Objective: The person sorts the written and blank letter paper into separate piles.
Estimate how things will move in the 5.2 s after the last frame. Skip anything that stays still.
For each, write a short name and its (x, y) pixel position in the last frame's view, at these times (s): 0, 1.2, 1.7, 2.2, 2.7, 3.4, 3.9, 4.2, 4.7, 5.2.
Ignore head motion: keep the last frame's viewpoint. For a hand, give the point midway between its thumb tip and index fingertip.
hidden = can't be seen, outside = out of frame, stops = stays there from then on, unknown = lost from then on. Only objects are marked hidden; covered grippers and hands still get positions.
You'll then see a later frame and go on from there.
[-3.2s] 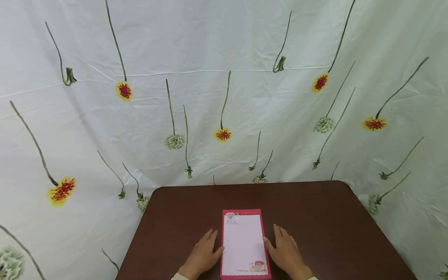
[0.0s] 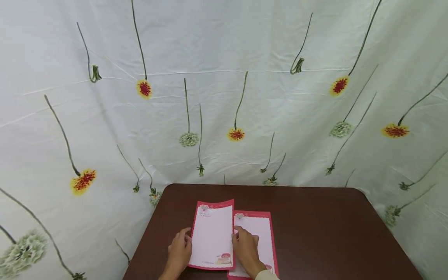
red-bordered letter paper with writing: (213, 235) (199, 241) stops
blank red-bordered letter paper: (256, 242) (256, 242) (256, 242) (256, 242) (256, 242) (256, 242) (256, 242) (262, 249) (260, 246) (260, 244)
left hand: (183, 233) (170, 243) (170, 244) (192, 236) (217, 236) (224, 243) (225, 243) (226, 243) (227, 239) (228, 238)
right hand: (225, 230) (208, 243) (209, 240) (230, 227) (254, 227) (261, 239) (260, 239) (260, 239) (261, 235) (263, 232)

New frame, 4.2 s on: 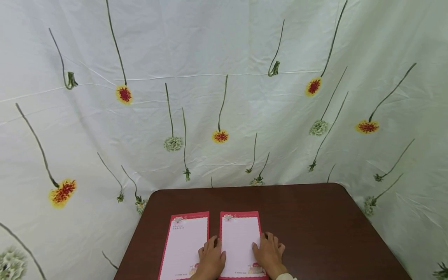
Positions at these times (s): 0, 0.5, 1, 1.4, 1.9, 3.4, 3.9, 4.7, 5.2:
blank red-bordered letter paper: (241, 243) (241, 243) (242, 242) (251, 235) (272, 230) (296, 241) stops
left hand: (215, 245) (215, 241) (216, 240) (227, 234) (248, 235) unknown
right hand: (248, 239) (249, 235) (251, 232) (260, 225) (281, 222) (309, 235) (310, 239) (301, 234) (270, 231)

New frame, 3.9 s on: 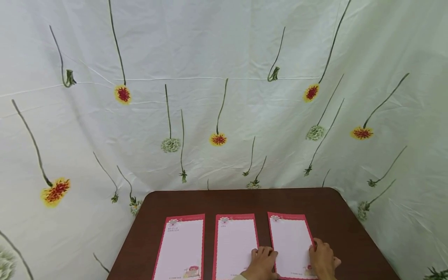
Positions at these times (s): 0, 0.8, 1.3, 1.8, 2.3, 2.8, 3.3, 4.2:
left hand: (270, 265) (259, 252) (224, 242) (212, 245) (210, 245) (211, 245) (211, 245) (208, 238)
right hand: (305, 243) (296, 237) (265, 234) (253, 241) (250, 244) (247, 244) (247, 244) (245, 236)

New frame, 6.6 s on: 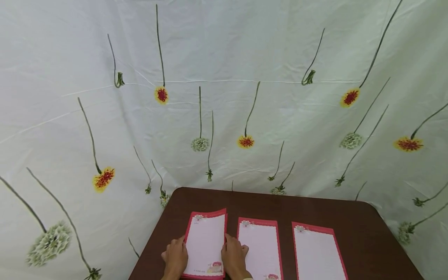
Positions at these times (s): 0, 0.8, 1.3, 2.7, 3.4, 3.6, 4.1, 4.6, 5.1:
left hand: (177, 240) (177, 242) (177, 242) (223, 243) (228, 248) stops
right hand: (215, 239) (215, 244) (215, 244) (272, 245) (270, 250) stops

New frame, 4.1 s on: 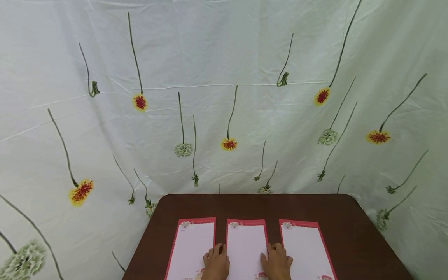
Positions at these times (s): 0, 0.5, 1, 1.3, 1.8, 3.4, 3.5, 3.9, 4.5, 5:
blank red-bordered letter paper: (247, 252) (247, 252) (247, 251) (247, 251) (247, 250) (297, 247) (300, 248) (304, 249) (305, 251) (305, 254)
left hand: (219, 252) (220, 251) (220, 250) (221, 249) (221, 246) (271, 252) unknown
right hand: (256, 250) (257, 249) (256, 249) (257, 247) (256, 244) (308, 242) (312, 243) (314, 244) (316, 246) (317, 253)

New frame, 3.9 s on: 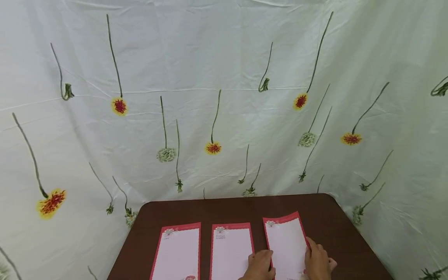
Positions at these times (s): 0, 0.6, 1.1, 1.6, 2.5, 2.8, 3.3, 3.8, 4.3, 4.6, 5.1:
right hand: (298, 243) (299, 245) (300, 252) (300, 252) (290, 245) (272, 241) (252, 245) (247, 250) (245, 251) stops

